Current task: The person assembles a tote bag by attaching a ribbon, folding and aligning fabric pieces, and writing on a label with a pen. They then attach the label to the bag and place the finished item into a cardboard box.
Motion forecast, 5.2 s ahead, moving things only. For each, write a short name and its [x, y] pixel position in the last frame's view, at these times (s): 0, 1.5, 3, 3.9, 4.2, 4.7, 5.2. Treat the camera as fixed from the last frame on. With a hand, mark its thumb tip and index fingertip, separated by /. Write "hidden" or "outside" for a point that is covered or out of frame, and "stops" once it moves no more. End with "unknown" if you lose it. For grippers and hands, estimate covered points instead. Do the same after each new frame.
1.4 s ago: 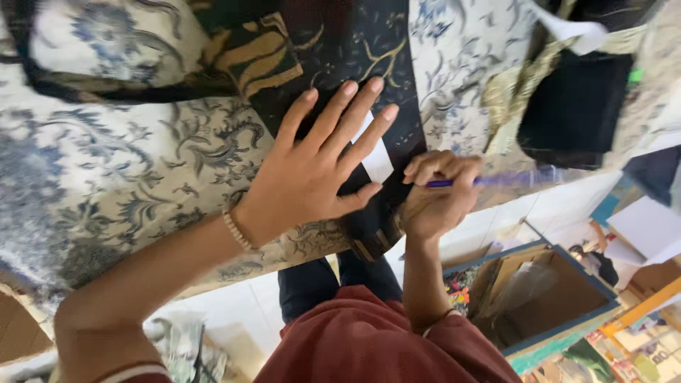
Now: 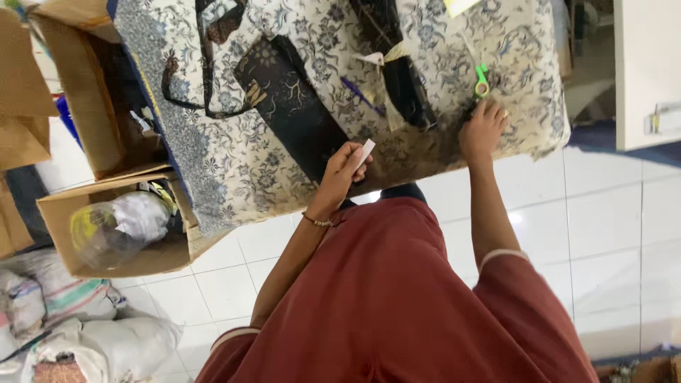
white paper label: [364, 153] [389, 116] [388, 125] [381, 138] [382, 138] [350, 140] [258, 194]
left hand: [359, 150]/[365, 156] [388, 119]/[390, 116] [384, 120]/[386, 119] [379, 134]/[383, 133] [379, 136]/[382, 133] [349, 131]/[356, 130] [250, 193]/[255, 192]
right hand: [472, 122]/[486, 101] [401, 134]/[398, 146] [397, 137]/[386, 141] [393, 149]/[382, 155] [391, 147]/[392, 161] [443, 118]/[448, 114] [353, 147]/[352, 135]

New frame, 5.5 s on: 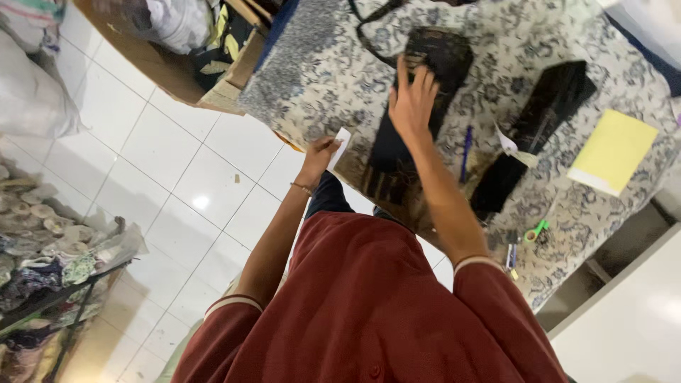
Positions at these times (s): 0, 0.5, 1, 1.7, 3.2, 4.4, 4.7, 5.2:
white paper label: [338, 149] [348, 116] [338, 130] [360, 145] [400, 123] [421, 133] [462, 122] [437, 123]
dark fabric ribbon: [367, 27] [425, 69] [406, 56] [404, 65] [426, 67] [390, 112] [401, 83] [397, 98]
left hand: [339, 145]/[342, 144] [356, 118]/[352, 83] [361, 19]/[365, 33] [357, 111]/[349, 109] [402, 116]/[392, 126] [379, 115]/[362, 118] [400, 113]/[397, 126] [392, 99]/[394, 115]
right hand: [394, 91]/[404, 63] [392, 106]/[394, 105] [352, 119]/[368, 114] [358, 144]/[364, 144] [404, 133]/[405, 131] [524, 169]/[524, 169] [402, 118]/[426, 105] [392, 122]/[440, 84]

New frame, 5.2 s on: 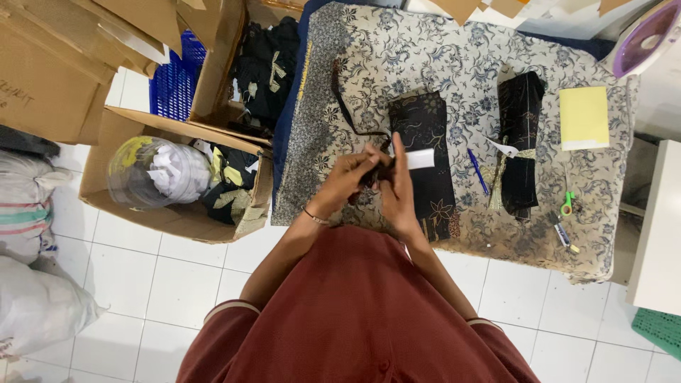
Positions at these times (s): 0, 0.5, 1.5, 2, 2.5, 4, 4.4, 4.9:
white paper label: [419, 160] [377, 170] [374, 208] hidden hidden hidden [370, 245] [382, 248]
stack of black patterned fabric: [425, 170] [425, 170] [426, 163] [437, 157] [356, 174] [336, 210] [324, 224] [346, 225]
dark fabric ribbon: [378, 154] [384, 157] [353, 169] [321, 170] [321, 170] [343, 183] [340, 190] [355, 194]
left hand: [375, 158]/[383, 169] [375, 165]/[359, 164] [360, 171]/[353, 150] [425, 132]/[409, 133] [374, 158]/[357, 122] [365, 220]/[358, 227] [359, 223]/[358, 240] [374, 227]/[365, 238]
right hand: [383, 175]/[406, 132] [400, 172]/[392, 152] [423, 171]/[450, 163] [438, 174]/[447, 161] [359, 199]/[366, 188] [361, 221]/[372, 230] [363, 199]/[361, 212] [375, 215]/[377, 231]

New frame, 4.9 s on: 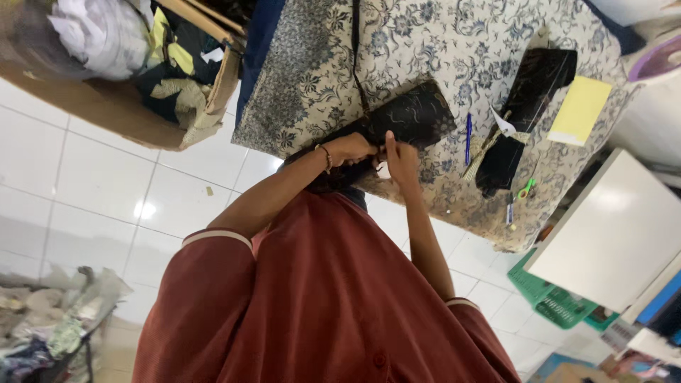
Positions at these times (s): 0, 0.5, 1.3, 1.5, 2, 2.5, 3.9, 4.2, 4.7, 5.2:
white paper label: [383, 170] [391, 164] [408, 128] [399, 134] [381, 155] hidden [403, 139] [404, 132] [396, 131] [396, 131]
stack of black patterned fabric: [372, 135] [397, 131] [410, 100] [404, 103] [372, 128] [385, 129] [397, 107] [399, 102] [385, 110] [385, 110]
dark fabric ribbon: [365, 106] [379, 103] [383, 77] [378, 85] [336, 95] [354, 93] [370, 87] [371, 87] [345, 91] [334, 111]
left hand: [377, 148]/[365, 159] [373, 163]/[368, 164] [395, 88]/[394, 98] [392, 108]/[389, 109] [350, 110]/[349, 108] [369, 115]/[371, 96] [364, 109]/[377, 98] [351, 130]/[361, 121] [339, 116]/[344, 102] [322, 125]/[304, 117]
right hand: [387, 133]/[382, 152] [419, 125]/[420, 138] [398, 136]/[404, 143] [405, 119]/[410, 120] [354, 114]/[357, 96] [361, 124]/[364, 93] [386, 108]/[382, 101] [384, 115]/[384, 95] [532, 153]/[550, 148] [516, 208]/[541, 200]

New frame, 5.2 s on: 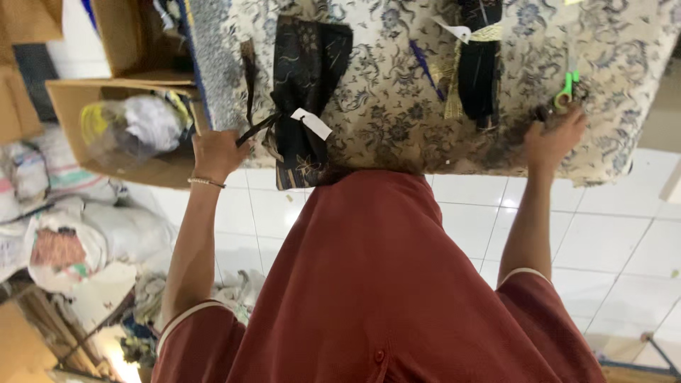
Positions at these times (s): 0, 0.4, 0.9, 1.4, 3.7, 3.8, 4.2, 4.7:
white paper label: [312, 123] [312, 123] [312, 123] [312, 123] [312, 123] [300, 132] [308, 113] [314, 140]
stack of black patterned fabric: [304, 104] [304, 104] [304, 104] [304, 104] [304, 104] [293, 112] [306, 102] [312, 129]
dark fabric ribbon: [261, 124] [241, 132] [242, 130] [249, 125] hidden [114, 102] [133, 76] hidden
green-handled scissors: [568, 85] [552, 82] [564, 75] [316, 160] [397, 88] stops
left hand: [254, 144]/[237, 144] [248, 158]/[209, 133] [249, 130]/[243, 131] [255, 131]/[257, 135] unknown
right hand: [543, 127]/[577, 104] [550, 87]/[567, 87] [545, 93]/[554, 78] [312, 185]/[308, 171] [349, 115]/[373, 103] [308, 127]/[333, 112] [312, 114]/[326, 112] [315, 148]/[320, 138]

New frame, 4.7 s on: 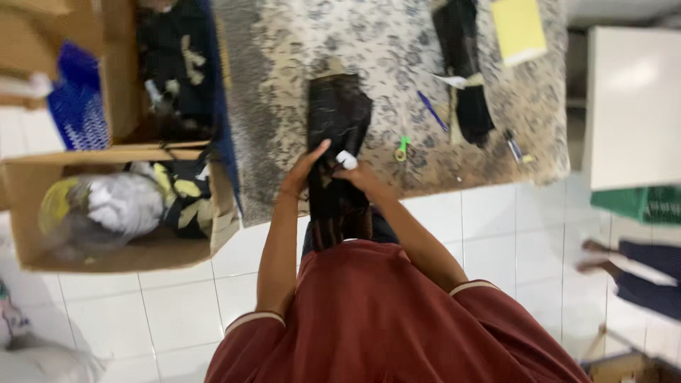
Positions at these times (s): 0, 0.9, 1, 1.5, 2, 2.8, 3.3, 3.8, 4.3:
white paper label: [347, 161] [369, 135] [366, 136] [368, 135] [364, 136] [358, 138] [355, 128] hidden hidden
stack of black patterned fabric: [338, 154] [347, 137] [344, 138] [344, 137] [342, 136] [336, 137] [330, 126] [326, 125] [301, 140]
black fabric bundle with cream tie: [464, 74] [469, 27] [473, 26] [463, 22] [416, 50] [396, 94] [406, 97] [370, 89] [337, 102]
left hand: [324, 142]/[328, 145] [325, 147]/[308, 146] [321, 147]/[305, 147] [319, 143]/[305, 141] [320, 136]/[312, 137] [327, 137]/[317, 137] [323, 121]/[304, 124] [326, 126]/[312, 124] [304, 143]/[285, 141]
right hand: [333, 174]/[336, 166] [436, 70]/[461, 50] [431, 71]/[458, 50] [421, 69]/[439, 57] [380, 93]/[387, 86] [376, 124]/[397, 114] [391, 124]/[402, 112] [363, 112]/[385, 100] [329, 121]/[356, 110]

